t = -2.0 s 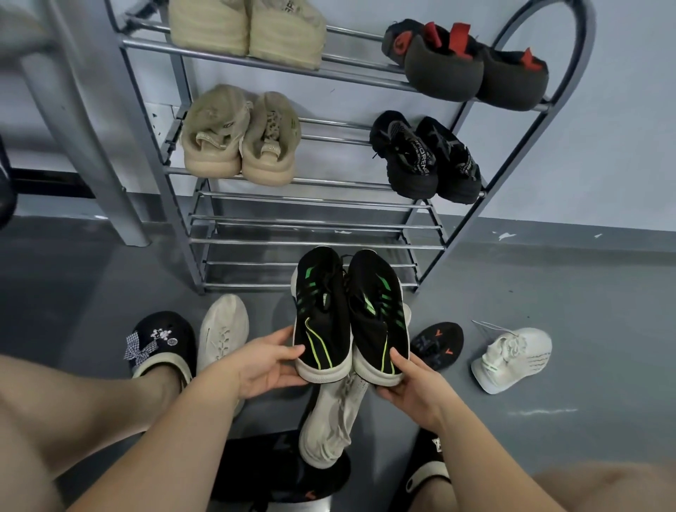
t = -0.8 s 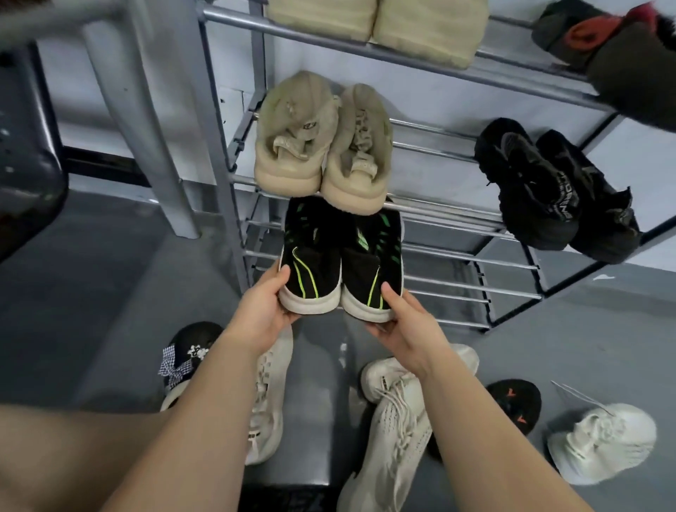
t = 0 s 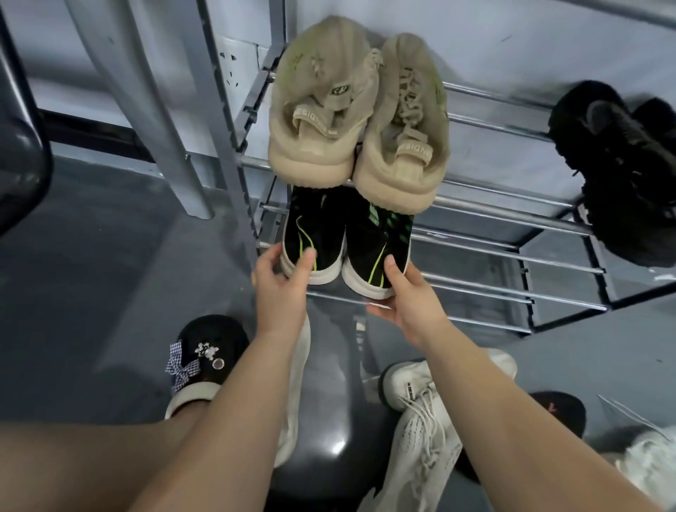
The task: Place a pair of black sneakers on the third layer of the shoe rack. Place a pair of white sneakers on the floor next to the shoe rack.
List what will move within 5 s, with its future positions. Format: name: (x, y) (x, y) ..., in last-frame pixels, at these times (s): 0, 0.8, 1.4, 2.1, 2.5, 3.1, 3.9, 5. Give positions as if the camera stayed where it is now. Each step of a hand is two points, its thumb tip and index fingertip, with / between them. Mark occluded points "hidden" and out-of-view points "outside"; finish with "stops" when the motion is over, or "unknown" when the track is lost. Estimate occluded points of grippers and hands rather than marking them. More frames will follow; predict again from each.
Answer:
black sneaker with green stripes: (377, 243) (381, 225) stops
white perforated sneaker with green heel tab: (419, 454) (419, 454) (408, 465) (414, 468) (419, 474) (354, 397) (361, 404) (366, 393)
white sneaker with black-lettered heel tab: (438, 378) (438, 378) (438, 378) (438, 378) (438, 378) (438, 378) (452, 378) (454, 381)
left hand: (314, 249)/(286, 240) (377, 451)/(357, 383) (409, 460)/(405, 440) (403, 452)/(399, 450) (405, 455)/(409, 452) (334, 389)/(336, 382) (367, 373)/(363, 350) (429, 388)/(421, 370)
right hand: (382, 258)/(380, 251) (437, 481)/(464, 408) (446, 449)/(477, 404) (477, 397)/(478, 396) (488, 427)/(477, 431) (368, 381)/(372, 378) (388, 396)/(385, 412) (434, 384)/(424, 394)

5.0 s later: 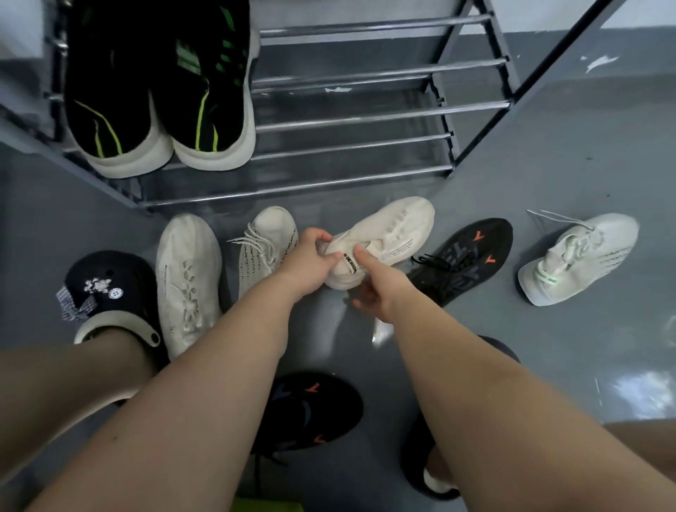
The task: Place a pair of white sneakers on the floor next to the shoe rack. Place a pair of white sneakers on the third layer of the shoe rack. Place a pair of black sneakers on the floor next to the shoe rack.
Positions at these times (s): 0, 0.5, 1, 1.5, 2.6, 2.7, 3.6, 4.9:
white sneaker with black-lettered heel tab: (378, 242) (294, 263) (247, 294) (253, 289) (454, 276) (492, 264) (457, 66) (456, 69)
white sneaker with black-lettered heel tab: (189, 283) (189, 283) (187, 287) (196, 292) (366, 256) (396, 241) (383, 36) (379, 63)
left hand: (341, 254)/(332, 239) (243, 289)/(231, 277) (219, 331)/(180, 320) (205, 330)/(200, 343) (359, 328)/(349, 293) (387, 315)/(371, 278) (384, 85)/(371, 78) (358, 313)/(342, 256)
right hand: (347, 249)/(345, 263) (277, 302)/(300, 287) (237, 337)/(275, 298) (249, 331)/(278, 304) (448, 327)/(446, 308) (484, 316)/(479, 301) (469, 62)/(476, 74) (434, 309)/(442, 246)

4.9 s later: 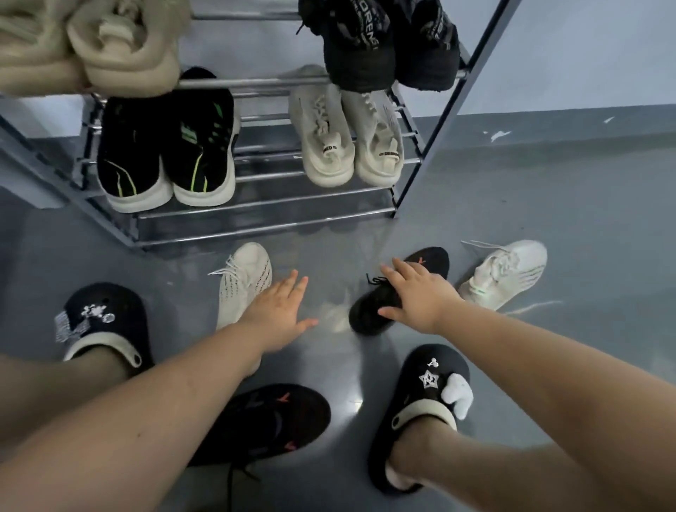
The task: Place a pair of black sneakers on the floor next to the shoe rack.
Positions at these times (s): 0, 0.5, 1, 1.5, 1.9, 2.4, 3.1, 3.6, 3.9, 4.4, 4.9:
black sneaker with orange marks: (262, 425) (271, 422) (275, 427) (288, 386) (318, 315) (350, 282) (319, 303) (311, 298) (310, 297) (306, 283) (306, 283)
left hand: (317, 316)/(304, 272) (288, 401)/(281, 375) (291, 388)/(275, 373) (304, 337)/(292, 341) (300, 264)/(301, 279) (316, 223)/(327, 240) (294, 272)/(298, 289) (294, 284)/(301, 280) (311, 283)/(305, 262) (356, 307)/(358, 283) (388, 304)/(368, 290)
right hand: (377, 307)/(381, 259) (308, 381)/(314, 333) (305, 403)/(312, 391) (315, 335)/(323, 322) (344, 267)/(368, 253) (371, 250)/(378, 256) (334, 277)/(337, 288) (313, 278)/(323, 283) (329, 287)/(345, 269) (419, 330)/(423, 316) (385, 315)/(403, 313)

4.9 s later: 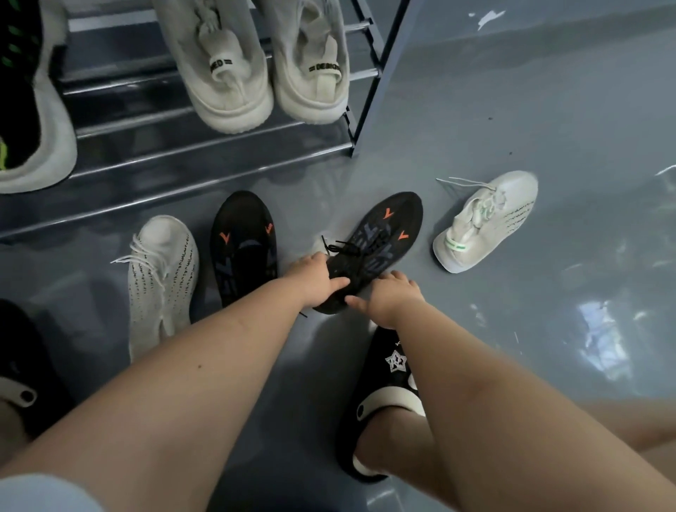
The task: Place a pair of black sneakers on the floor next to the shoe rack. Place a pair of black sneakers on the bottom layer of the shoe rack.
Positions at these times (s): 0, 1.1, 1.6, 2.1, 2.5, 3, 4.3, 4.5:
black sneaker with orange marks: (244, 253) (249, 272) (256, 272) (250, 269) (198, 264) (68, 254) (35, 224) (39, 230)
black sneaker with orange marks: (369, 251) (316, 269) (308, 274) (309, 272) (264, 266) (147, 236) (110, 208) (112, 206)
left hand: (348, 278)/(325, 258) (292, 309)/(271, 284) (266, 319)/(242, 308) (273, 318)/(248, 301) (202, 318)/(204, 299) (64, 297)/(65, 278) (53, 244)/(11, 239) (59, 249)/(13, 238)
right hand: (345, 294)/(369, 282) (307, 305)/(337, 279) (297, 311)/(331, 288) (300, 300)/(322, 283) (258, 297)/(269, 284) (117, 270)/(187, 247) (102, 247)/(132, 194) (99, 230)/(126, 193)

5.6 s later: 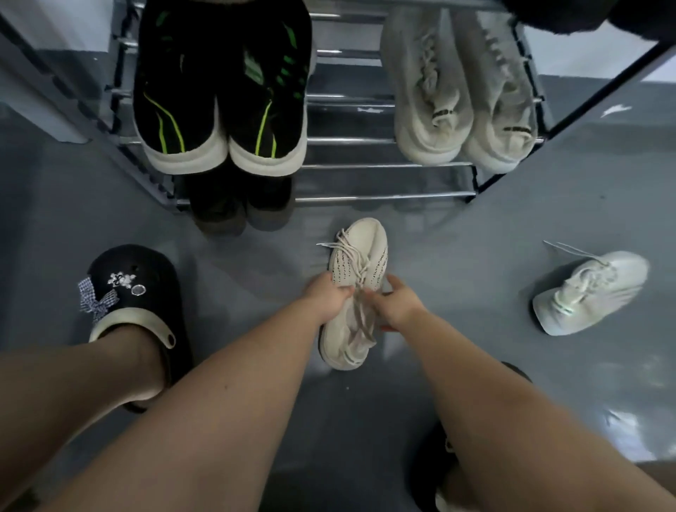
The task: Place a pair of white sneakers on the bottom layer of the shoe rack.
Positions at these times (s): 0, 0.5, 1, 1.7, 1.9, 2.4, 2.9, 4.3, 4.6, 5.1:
white perforated sneaker with green heel tab: (354, 293) (355, 262) (355, 262) (355, 262) (355, 262) (355, 262) (355, 262) (386, 239) (391, 206) (389, 205)
white perforated sneaker with green heel tab: (590, 292) (590, 292) (590, 292) (589, 291) (584, 287) (531, 272) (410, 293) (440, 244) (441, 214) (437, 210)
left hand: (354, 286)/(345, 280) (504, 283)/(496, 232) (606, 334)/(592, 286) (559, 315)/(544, 291) (566, 309)/(535, 278) (523, 277)/(492, 265) (400, 332)/(384, 317) (376, 274)/(373, 263) (384, 219)/(384, 218) (421, 246)/(377, 201)
right hand: (359, 287)/(382, 276) (511, 279)/(541, 241) outside (580, 308)/(576, 320) (563, 302)/(555, 315) (529, 289)/(525, 302) (419, 347)/(420, 316) (452, 292)/(456, 273) (457, 229)/(460, 220) (426, 241)/(450, 210)

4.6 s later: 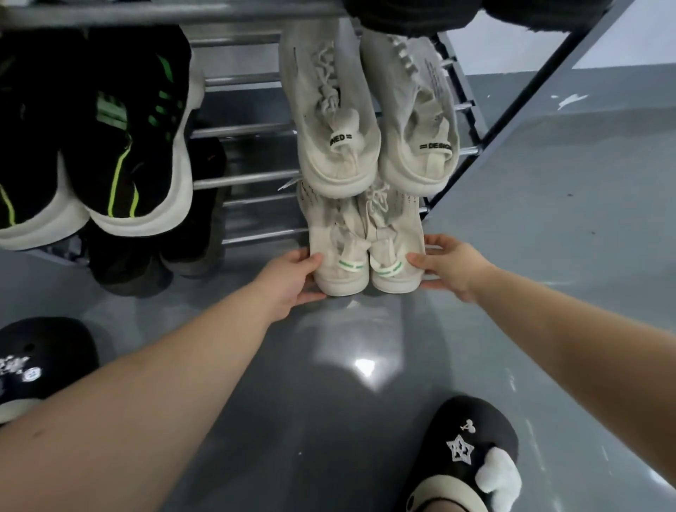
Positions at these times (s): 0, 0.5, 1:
white perforated sneaker with green heel tab: (336, 234) (333, 234) (339, 219)
white perforated sneaker with green heel tab: (394, 236) (389, 232) (391, 219)
left hand: (320, 255)/(325, 252) (364, 282)/(316, 233) (351, 242)/(312, 207)
right hand: (405, 257)/(412, 244) (370, 274)/(401, 233) (381, 244)/(404, 217)

